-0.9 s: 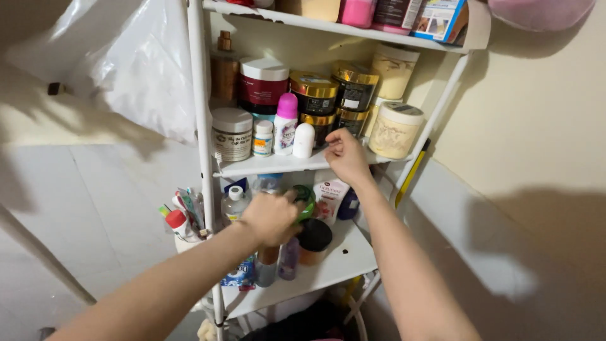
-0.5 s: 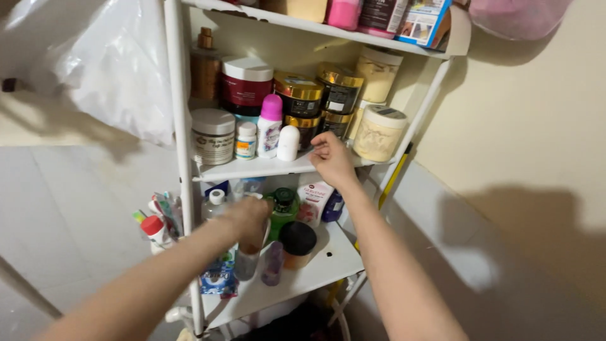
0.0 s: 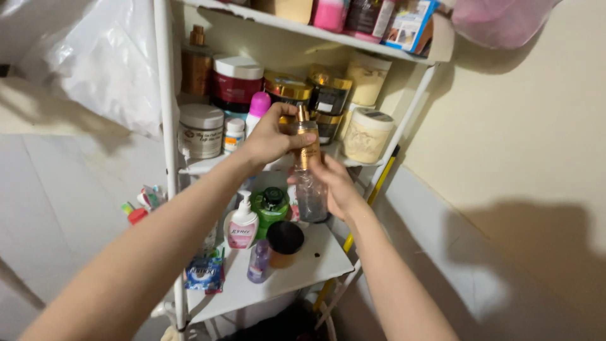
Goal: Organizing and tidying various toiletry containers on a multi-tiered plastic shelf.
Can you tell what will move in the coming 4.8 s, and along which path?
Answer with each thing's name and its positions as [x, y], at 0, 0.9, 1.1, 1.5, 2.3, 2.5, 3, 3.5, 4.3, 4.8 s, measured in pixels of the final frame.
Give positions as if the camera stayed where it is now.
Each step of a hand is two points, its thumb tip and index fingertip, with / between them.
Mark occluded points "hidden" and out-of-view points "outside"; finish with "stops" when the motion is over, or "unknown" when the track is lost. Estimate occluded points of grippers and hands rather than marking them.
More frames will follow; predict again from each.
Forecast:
clear spray bottle with gold label: [309, 169] [319, 130] [317, 136] [314, 139] [307, 139] [307, 138] [317, 143] [318, 138] [310, 140] [309, 140]
left hand: [317, 137]/[298, 112] [316, 156]/[308, 133] [312, 160]/[308, 138] [307, 160]/[304, 141] [308, 149]/[304, 139] [306, 151]/[304, 141] [310, 151]/[312, 145] [315, 149]/[310, 140] [313, 156]/[309, 139] [312, 155]/[307, 138]
right hand: [313, 156]/[306, 156] [323, 103]/[345, 91] [318, 97]/[333, 93] [316, 116]/[334, 97] [312, 124]/[327, 98] [315, 124]/[330, 96] [328, 134]/[336, 101] [323, 123]/[344, 90] [324, 112]/[326, 100] [319, 139]/[334, 99]

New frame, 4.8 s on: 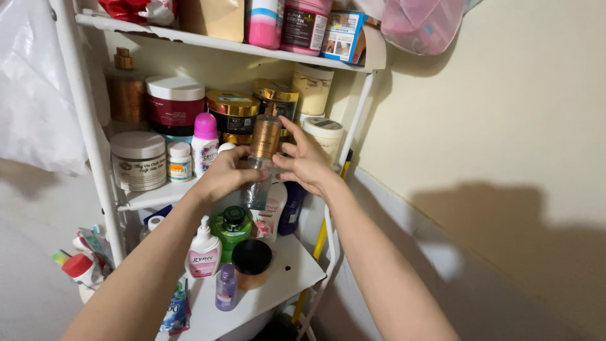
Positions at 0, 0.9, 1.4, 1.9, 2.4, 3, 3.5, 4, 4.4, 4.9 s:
clear spray bottle with gold label: [260, 160] [258, 160] [259, 161] [262, 160] [272, 149] [268, 148] [267, 141] [266, 136] [273, 133] [276, 136]
right hand: [271, 158]/[282, 115] [260, 131]/[275, 114] [263, 152]/[280, 114] [250, 159]/[278, 119] [274, 145]/[290, 114] [271, 147]/[292, 112] [269, 143]/[283, 112] [261, 143]/[273, 118] [268, 144]/[278, 118] [274, 147]/[282, 113]

